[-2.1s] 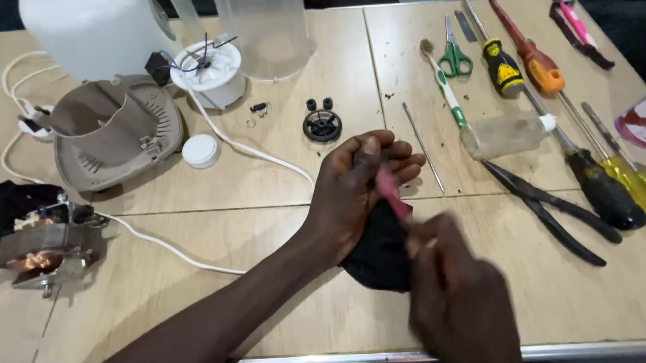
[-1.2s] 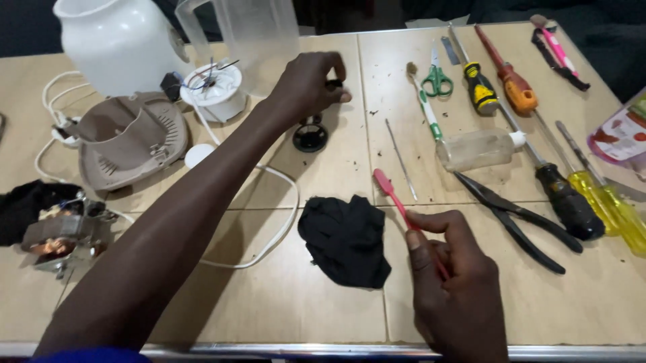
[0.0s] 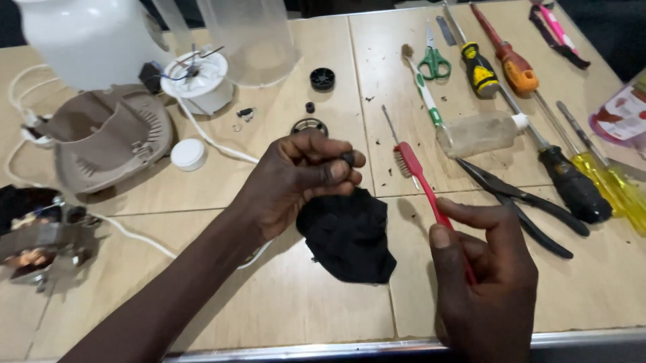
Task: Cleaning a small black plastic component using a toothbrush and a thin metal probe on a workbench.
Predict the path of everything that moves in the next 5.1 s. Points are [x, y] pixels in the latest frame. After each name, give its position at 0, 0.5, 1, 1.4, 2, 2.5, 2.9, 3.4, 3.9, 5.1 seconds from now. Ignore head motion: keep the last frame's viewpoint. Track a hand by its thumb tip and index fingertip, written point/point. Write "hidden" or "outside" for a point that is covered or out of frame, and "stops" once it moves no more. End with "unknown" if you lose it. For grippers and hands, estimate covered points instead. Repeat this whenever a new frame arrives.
red toothbrush: [434, 205] [377, 206] [372, 207] [404, 213] [383, 223] [368, 243] [403, 207] [427, 195] [389, 205] [371, 199]
tiny black bushing: [347, 159] [347, 158] [347, 156] [347, 155] [343, 157] [335, 152] [348, 161] [355, 167] hidden hidden
left hand: [344, 171]/[344, 153] [346, 165]/[345, 152] [348, 173]/[333, 167] [341, 159]/[347, 146] [334, 153]/[330, 153] [325, 145]/[331, 136] [338, 153]/[339, 157] [347, 164]/[365, 148] [358, 177]/[358, 174] [342, 162]/[332, 164]
right hand: [437, 227]/[440, 211] [385, 242]/[380, 224] [380, 244]/[376, 239] [418, 247]/[414, 235] [399, 251]/[393, 240] [390, 273]/[380, 260] [419, 238]/[419, 210] [439, 224]/[434, 201] [395, 230]/[393, 202] [382, 227]/[375, 202]

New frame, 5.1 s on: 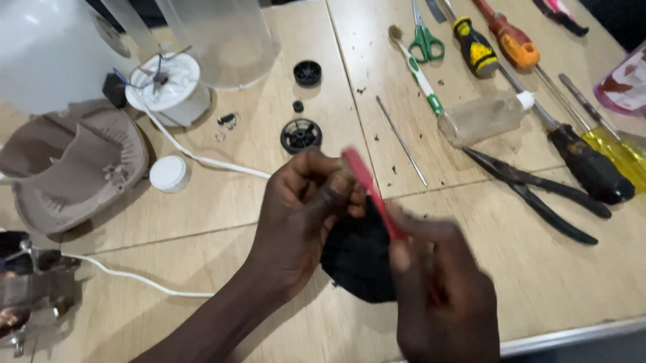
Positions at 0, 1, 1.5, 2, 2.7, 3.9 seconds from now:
red toothbrush: [385, 215] [403, 230] [408, 205] [424, 215] [433, 245] [486, 227]
tiny black bushing: hidden hidden [374, 197] [362, 192] [346, 173] [364, 191]
left hand: [349, 178]/[337, 179] [363, 195]/[357, 188] [366, 195]/[371, 189] [353, 188]/[358, 185] [336, 172]/[339, 171] [360, 200]/[341, 169]
right hand: [401, 246]/[389, 217] [424, 268]/[413, 238] [422, 235]/[414, 206] [440, 252]/[437, 216] [454, 283]/[444, 248] [496, 251]/[482, 241]

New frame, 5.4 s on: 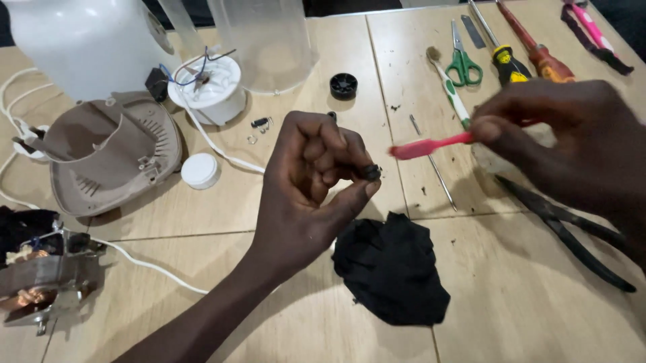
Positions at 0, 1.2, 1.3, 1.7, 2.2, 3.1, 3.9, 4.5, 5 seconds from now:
red toothbrush: [454, 139] [549, 67] [539, 66] [557, 60] [462, 118] [441, 150] [478, 113] [423, 148] [455, 115]
tiny black bushing: [371, 172] [582, 259] [582, 259] [506, 218] [413, 168] hidden [383, 143] [369, 167] [375, 145]
left hand: [375, 184]/[341, 153] [533, 276]/[540, 249] [548, 288]/[552, 237] [562, 259]/[585, 238] [415, 176]/[411, 130] [413, 169]/[404, 133] [383, 149]/[384, 129] [390, 149]/[381, 137] [384, 149]/[377, 134]
right hand: [475, 123]/[473, 135] [583, 51]/[527, 78] [579, 56]/[533, 89] [580, 35]/[567, 85] [474, 109]/[481, 116] [450, 140]/[462, 141] [500, 98]/[510, 97] [432, 139]/[447, 139] [468, 101]/[485, 98]

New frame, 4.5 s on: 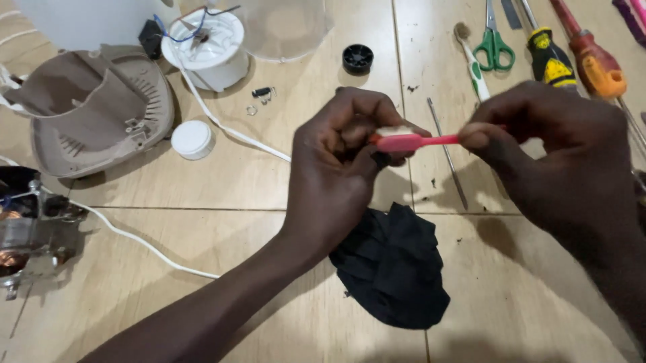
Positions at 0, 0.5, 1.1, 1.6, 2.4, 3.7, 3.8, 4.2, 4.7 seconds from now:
red toothbrush: [444, 140] [485, 105] [470, 134] [484, 129] [528, 107] [490, 125] [510, 115] [479, 136] [481, 133]
tiny black bushing: [382, 157] [391, 132] [402, 139] [412, 145] [416, 142] [409, 132] [405, 130] [407, 134] [403, 130]
left hand: [407, 139]/[399, 124] [400, 138]/[395, 120] [427, 156]/[419, 129] [428, 161]/[413, 137] [425, 147]/[425, 135] [412, 134]/[411, 129] [410, 133]/[405, 123] [413, 140]/[410, 125] [412, 137]/[403, 128]
right hand: [457, 130]/[473, 132] [502, 90]/[523, 88] [484, 124]/[495, 131] [514, 115]/[515, 119] [561, 88]/[548, 94] [516, 115]/[502, 127] [539, 101]/[515, 122] [504, 126]/[486, 146] [506, 122]/[498, 127]

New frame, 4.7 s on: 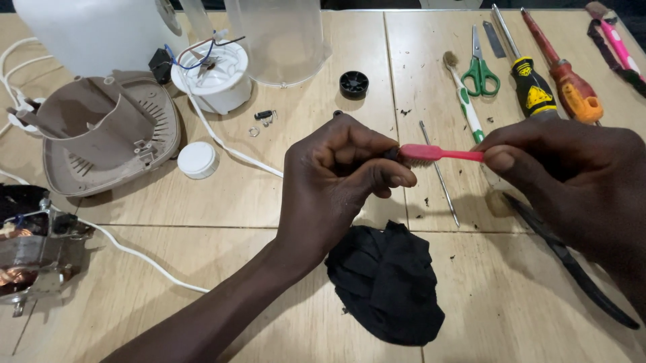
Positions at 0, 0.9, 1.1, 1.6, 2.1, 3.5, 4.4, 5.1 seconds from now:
red toothbrush: [466, 155] [471, 147] [471, 147] [465, 152] [451, 159] [463, 177] [453, 177] [398, 266]
tiny black bushing: [394, 154] [399, 148] [398, 149] [394, 150] [388, 149] [399, 152] [400, 148] [442, 190]
left hand: [403, 160]/[395, 152] [401, 161]/[392, 145] [402, 160]/[390, 145] [395, 157]/[389, 146] [387, 154]/[382, 148] [399, 156]/[410, 146] [395, 150]/[430, 139] [431, 174]/[422, 188]
right hand: [488, 146]/[481, 150] [494, 140]/[488, 144] [494, 137]/[489, 145] [488, 147]/[482, 147] [472, 159]/[461, 159] [452, 194]/[453, 194] [443, 187]/[445, 200] [442, 208]/[442, 178]

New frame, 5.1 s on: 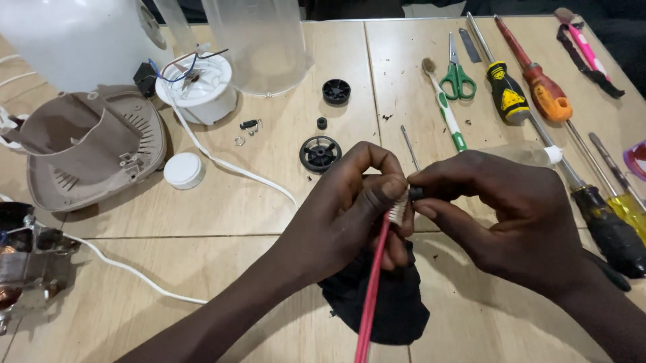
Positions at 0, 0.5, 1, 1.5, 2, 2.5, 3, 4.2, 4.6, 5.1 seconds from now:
red toothbrush: [376, 267] [332, 263] [303, 292] [380, 225] [318, 291] [323, 321] [322, 302] [328, 295] [334, 280] [293, 293]
left hand: [403, 178]/[398, 191] [404, 186]/[402, 181] [413, 189]/[403, 191] [425, 205]/[417, 206] [402, 181]/[390, 183] [418, 200]/[409, 198] [392, 189]/[384, 192] [398, 210]/[398, 191] [375, 182]/[384, 175] [381, 163]/[386, 150]
right hand: [417, 209]/[416, 181] [424, 199]/[423, 174] [427, 198]/[422, 185] [436, 176]/[436, 236] [418, 199]/[414, 175] [437, 188]/[428, 195] [441, 119]/[445, 177] [342, 122]/[305, 120] [364, 117]/[365, 93] [391, 159]/[387, 176]

